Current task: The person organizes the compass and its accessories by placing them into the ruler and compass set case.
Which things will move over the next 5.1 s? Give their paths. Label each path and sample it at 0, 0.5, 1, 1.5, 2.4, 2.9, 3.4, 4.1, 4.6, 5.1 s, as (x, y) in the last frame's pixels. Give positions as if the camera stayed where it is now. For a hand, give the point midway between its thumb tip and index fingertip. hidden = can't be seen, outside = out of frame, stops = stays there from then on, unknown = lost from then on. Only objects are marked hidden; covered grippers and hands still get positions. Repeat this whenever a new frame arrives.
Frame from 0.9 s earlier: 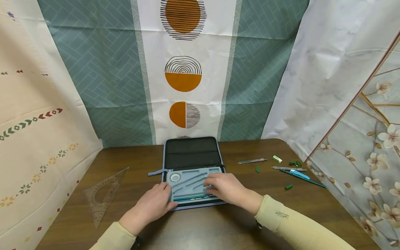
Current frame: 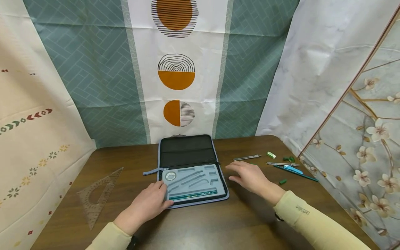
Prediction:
green pencil: (296, 174) (296, 174) (296, 174) (296, 174) (296, 174) (282, 170) (280, 169) (282, 169) (279, 170) (277, 172)
right hand: (226, 174) (242, 169) (264, 168) (275, 170) (286, 174) (288, 175) (288, 175) (288, 176) (286, 174) (283, 175)

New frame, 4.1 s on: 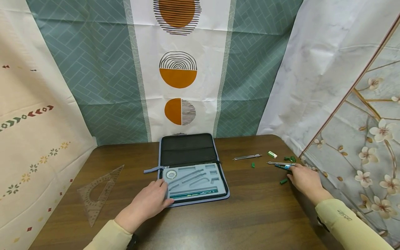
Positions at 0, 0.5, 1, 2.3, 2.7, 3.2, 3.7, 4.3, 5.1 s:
green pencil: (286, 169) (284, 169) (282, 171) (285, 175) (285, 175) (275, 169) (261, 167) (242, 163) (219, 170)
right hand: (289, 176) (287, 174) (284, 175) (292, 179) (291, 177) (282, 173) (267, 170) (245, 168) (222, 174)

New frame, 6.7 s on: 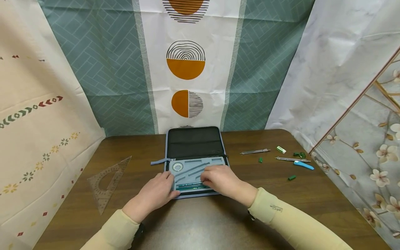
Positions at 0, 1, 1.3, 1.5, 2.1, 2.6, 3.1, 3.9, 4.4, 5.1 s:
right hand: (201, 184) (199, 184) (199, 184) (199, 185) (199, 185) (203, 187) (211, 183) (245, 171) (262, 169) (278, 170)

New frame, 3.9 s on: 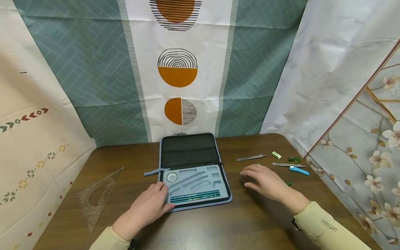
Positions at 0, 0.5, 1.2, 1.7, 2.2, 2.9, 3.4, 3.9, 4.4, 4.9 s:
small green oblong compass accessory: (290, 184) (290, 184) (290, 184) (290, 184) (290, 184) (289, 185) (288, 185) (287, 185) (282, 183) (269, 180)
right hand: (241, 180) (258, 176) (274, 178) (278, 183) (280, 187) (285, 189) (287, 190) (288, 190) (283, 187) (268, 183)

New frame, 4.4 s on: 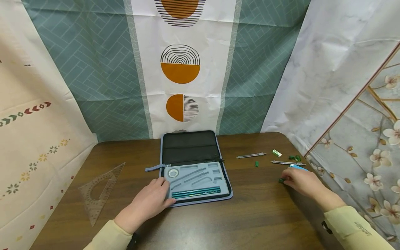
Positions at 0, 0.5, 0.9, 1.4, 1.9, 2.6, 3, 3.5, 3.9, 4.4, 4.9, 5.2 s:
small green oblong compass accessory: (282, 180) (270, 177) (256, 174) (242, 170) (230, 168) (213, 167) (208, 166) (202, 167) (195, 166) stops
right hand: (283, 184) (269, 180) (256, 176) (242, 172) (230, 170) (213, 168) (209, 168) (201, 167) (196, 168) (193, 168) stops

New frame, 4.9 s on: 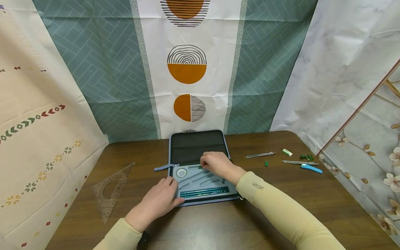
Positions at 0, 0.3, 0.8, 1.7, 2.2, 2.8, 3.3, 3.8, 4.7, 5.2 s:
right hand: (201, 168) (201, 168) (200, 168) (199, 169) (197, 169) (197, 169) (205, 168) (227, 163) (258, 162) (264, 163)

